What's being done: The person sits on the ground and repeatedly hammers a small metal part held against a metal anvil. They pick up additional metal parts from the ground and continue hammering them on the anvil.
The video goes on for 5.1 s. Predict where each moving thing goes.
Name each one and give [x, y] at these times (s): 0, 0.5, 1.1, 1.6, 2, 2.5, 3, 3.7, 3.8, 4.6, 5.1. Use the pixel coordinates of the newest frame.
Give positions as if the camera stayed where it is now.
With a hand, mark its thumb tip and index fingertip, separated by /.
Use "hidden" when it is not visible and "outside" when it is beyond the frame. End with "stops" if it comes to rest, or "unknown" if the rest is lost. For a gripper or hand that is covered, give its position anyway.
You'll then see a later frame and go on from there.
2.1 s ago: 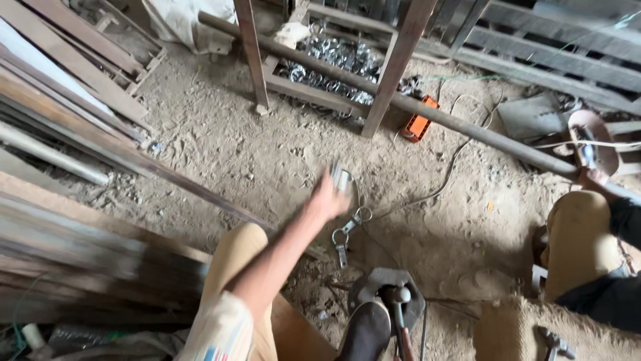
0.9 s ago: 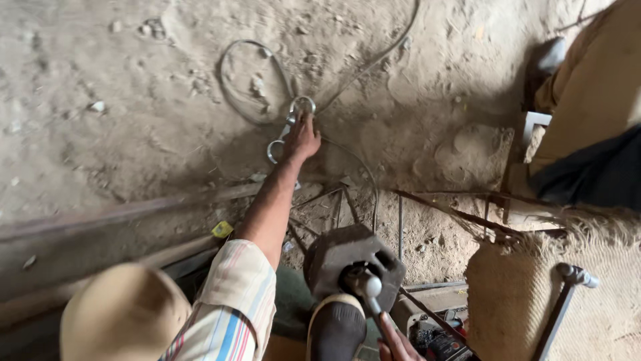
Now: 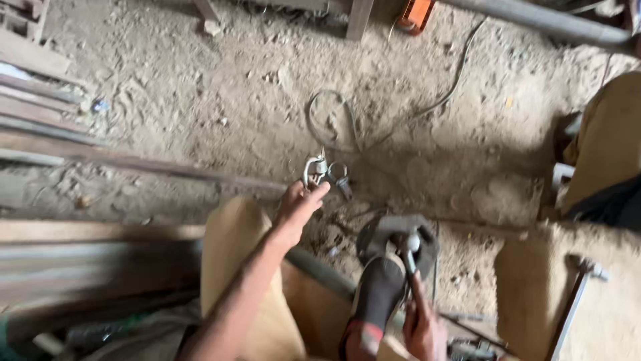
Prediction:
ball-peen hammer: [412, 267] [410, 308] [410, 308] [410, 308] [410, 308] [410, 308] [410, 308] [410, 308] [410, 308] [409, 312] [422, 325]
metal ring clamp with flat tab: [316, 171] [325, 292] [313, 319] [318, 309] [318, 310] [318, 310] [317, 311] [318, 309] [319, 309] outside [354, 329]
left hand: [327, 185]/[324, 189] [344, 240]/[329, 238] [338, 252]/[323, 249] [346, 258]/[324, 240] [345, 259]/[324, 240] [345, 259]/[324, 240] [345, 259]/[324, 242] [343, 258]/[325, 246] [343, 258]/[325, 246] [328, 247]/[319, 239] [347, 252]/[339, 248]
right hand: [410, 303]/[419, 274] [389, 305]/[407, 274] [382, 330]/[396, 297] [382, 332]/[396, 299] [382, 332]/[396, 298] [382, 333]/[395, 298] [383, 332]/[395, 299] [382, 333]/[394, 299] [382, 333]/[395, 300] [416, 338]/[423, 309] [423, 353]/[427, 323]

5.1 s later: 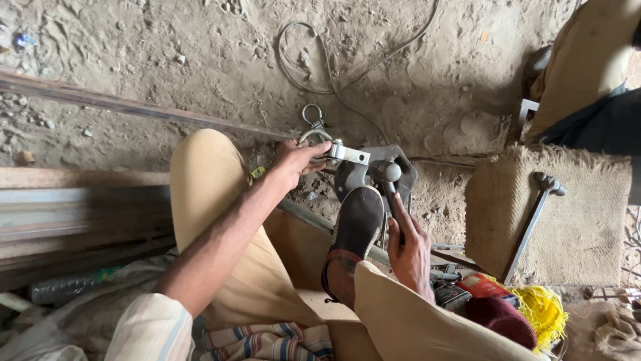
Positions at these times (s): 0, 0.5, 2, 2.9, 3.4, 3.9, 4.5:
ball-peen hammer: [394, 199] [382, 182] [398, 186] [502, 214] [396, 182] [428, 166] [387, 191]
left hand: [328, 147]/[321, 146] [324, 145]/[313, 142] [348, 155]/[345, 160] [350, 151]/[347, 159] [344, 153]/[345, 158] stops
right hand: [393, 220]/[398, 193] [384, 208]/[386, 182] [400, 215]/[401, 186] [463, 223]/[479, 210] [402, 215]/[401, 184] [424, 201]/[434, 174] [387, 215]/[390, 187]

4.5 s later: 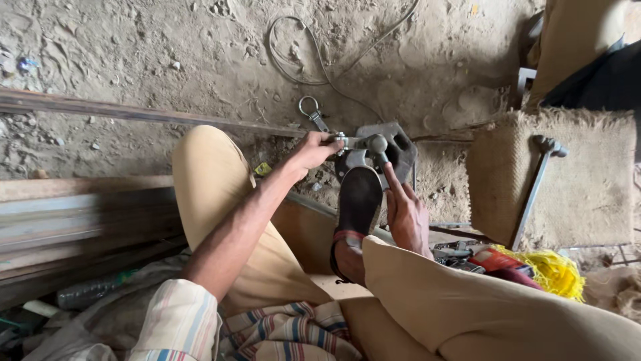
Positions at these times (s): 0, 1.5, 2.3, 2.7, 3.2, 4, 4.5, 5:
ball-peen hammer: [386, 168] [495, 128] [422, 122] [434, 87] [396, 164] [389, 160] [419, 162] [396, 155]
metal ring clamp with flat tab: [343, 142] [333, 126] [310, 110] [342, 134] [343, 135] [347, 139] stops
left hand: [342, 143]/[340, 148] [327, 123]/[331, 129] [304, 110]/[307, 121] [337, 128]/[338, 136] [345, 136]/[339, 140] stops
right hand: [388, 193]/[389, 165] [480, 142]/[493, 112] [435, 113]/[409, 99] [439, 117]/[445, 80] [403, 189]/[403, 159] [398, 189]/[396, 160] [412, 184]/[417, 159] [400, 183]/[402, 157]

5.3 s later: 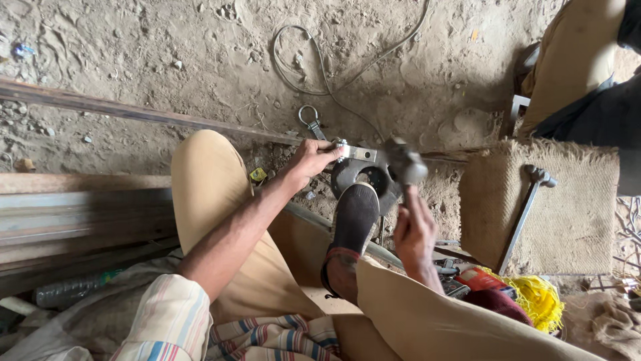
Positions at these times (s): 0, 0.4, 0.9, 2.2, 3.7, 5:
ball-peen hammer: [409, 185] [379, 176] [408, 181] [394, 189] [392, 191] [387, 185]
left hand: [343, 151]/[342, 150] [344, 152]/[341, 153] [338, 152]/[334, 149] [352, 160]/[340, 155] [350, 160]/[337, 158] [344, 157]/[332, 156]
right hand: [404, 204]/[410, 180] [387, 204]/[389, 176] [404, 208]/[412, 181] [391, 215]/[399, 192] [388, 217]/[396, 194] [383, 213]/[393, 188]

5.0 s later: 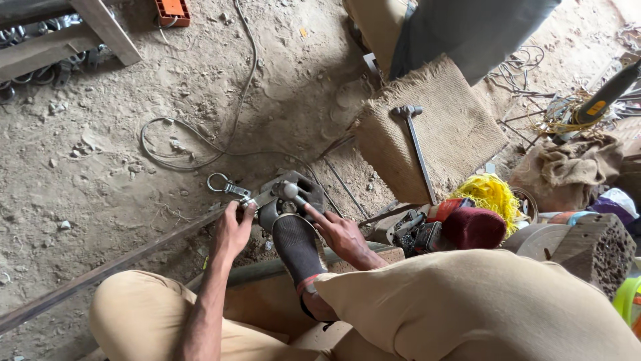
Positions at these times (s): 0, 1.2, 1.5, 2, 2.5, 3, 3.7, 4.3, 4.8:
metal ring clamp with flat tab: [249, 204] [250, 202] [257, 202] [256, 204] [257, 203] [257, 203] [260, 205] [262, 207] [249, 194]
left hand: [254, 204]/[246, 207] [254, 204]/[247, 206] [261, 203]/[252, 206] [260, 205]/[251, 211] [262, 205]/[252, 210] [262, 204]/[252, 209] [262, 205]/[254, 211] [272, 218]/[251, 206] [251, 204]/[243, 193]

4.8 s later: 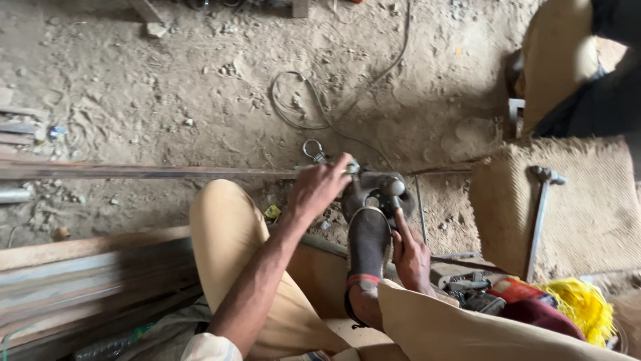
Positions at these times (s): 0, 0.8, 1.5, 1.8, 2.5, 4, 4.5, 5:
ball-peen hammer: [398, 206] [397, 202] [394, 207] [394, 206] [406, 209] [409, 201] [394, 194] [391, 193]
metal ring clamp with flat tab: [350, 166] [339, 178] [315, 161] [330, 162] [347, 181] [348, 179] stops
left hand: [346, 176]/[344, 163] [347, 188]/[331, 176] [312, 167]/[305, 161] [329, 171]/[324, 160] [342, 181]/[340, 177] [349, 180]/[347, 179] stops
right hand: [395, 233]/[400, 209] [396, 231]/[401, 207] [393, 232]/[398, 208] [393, 233]/[397, 209] [402, 233]/[408, 207] [405, 225]/[411, 200] [397, 224]/[398, 197] [400, 224]/[400, 198]

